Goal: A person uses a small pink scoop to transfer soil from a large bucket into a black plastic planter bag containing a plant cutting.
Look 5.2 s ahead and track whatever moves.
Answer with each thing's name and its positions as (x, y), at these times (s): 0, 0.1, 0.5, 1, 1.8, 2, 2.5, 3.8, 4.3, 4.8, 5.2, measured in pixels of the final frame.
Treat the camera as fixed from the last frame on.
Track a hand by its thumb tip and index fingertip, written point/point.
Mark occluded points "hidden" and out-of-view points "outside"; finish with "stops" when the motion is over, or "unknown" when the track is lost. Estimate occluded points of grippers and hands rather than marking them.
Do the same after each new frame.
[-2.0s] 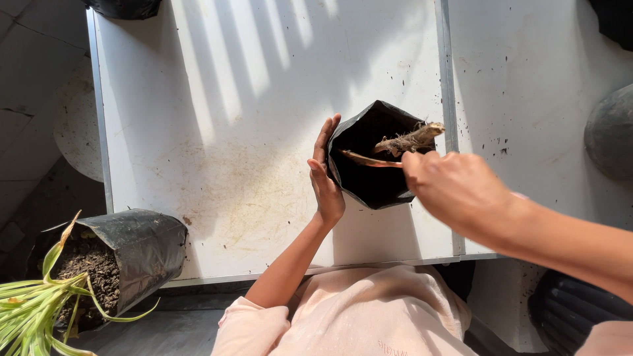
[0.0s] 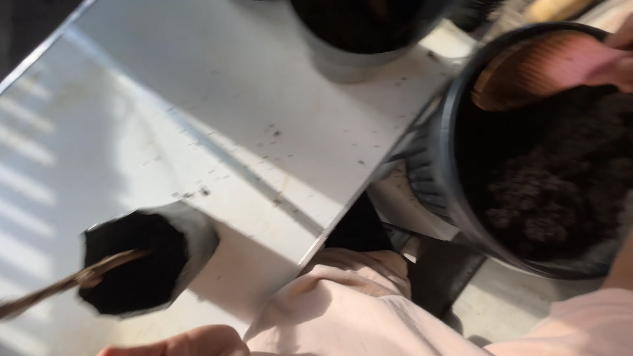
small pink scoop: hidden (578, 71) (583, 65) (505, 103) (545, 108) (549, 105) (555, 104) (560, 107) (560, 107) (562, 106) (476, 98)

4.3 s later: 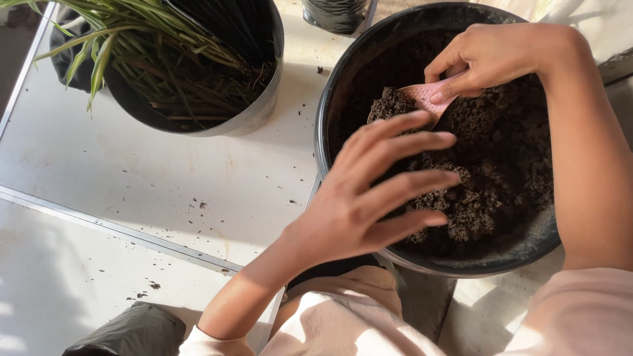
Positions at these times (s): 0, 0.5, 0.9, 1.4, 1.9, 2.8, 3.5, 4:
small pink scoop: (435, 94) (433, 94) (331, 129) (93, 290) (89, 333) (116, 316) (117, 329) (146, 351)
left hand: (451, 223)/(457, 179) (315, 198)/(307, 165) outside/(105, 318) outside outside outside outside outside
right hand: (428, 98)/(445, 109) (426, 97)/(444, 107) (335, 136)/(347, 135) (100, 286)/(115, 273) (120, 311)/(105, 325) (146, 298)/(142, 304) (142, 304)/(118, 329) (161, 318)/(148, 342)

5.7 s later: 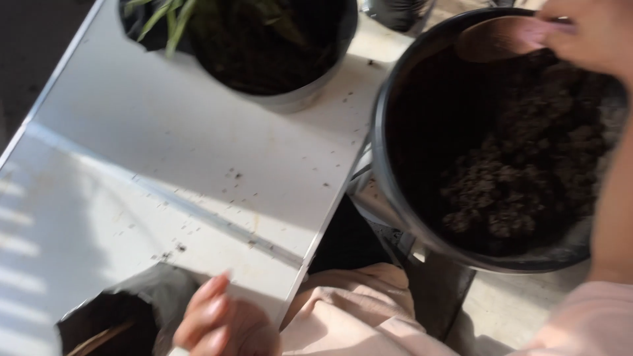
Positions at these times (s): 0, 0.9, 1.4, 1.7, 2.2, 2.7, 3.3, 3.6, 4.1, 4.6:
small pink scoop: hidden (528, 48) (474, 93) (476, 107) (489, 99) (487, 99) (502, 97) (410, 110) (132, 260) (111, 290)
left hand: (208, 335)/(214, 298) (425, 90)/(442, 48) (420, 94)/(442, 54) (418, 96)/(441, 56) (421, 98)/(442, 63) (442, 98)/(446, 76) (314, 331)/(332, 275) unknown

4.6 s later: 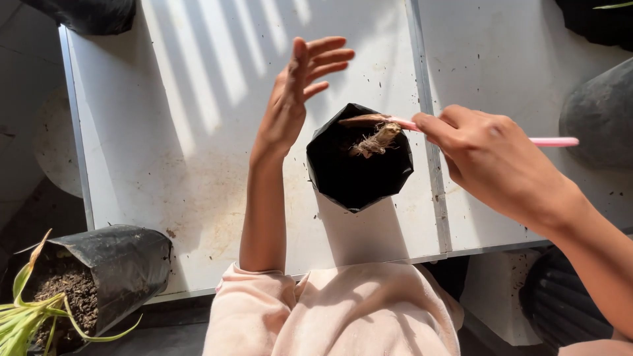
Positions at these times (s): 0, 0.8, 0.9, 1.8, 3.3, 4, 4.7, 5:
small pink scoop: (410, 126) (429, 144) (441, 141) (399, 174) (351, 115) (347, 116) (342, 122) (397, 118)
left hand: (292, 51)/(347, 42) (312, 56)/(368, 64) (311, 55)/(369, 65) (317, 57)/(375, 68) (278, 42)/(349, 47) stops
right hand: (473, 143)/(428, 133) (480, 169)/(458, 162) (482, 159)/(471, 156) (452, 183)/(406, 167) (394, 90)/(346, 115) (373, 97)/(345, 117) (377, 100)/(339, 121) (461, 126)/(447, 134)

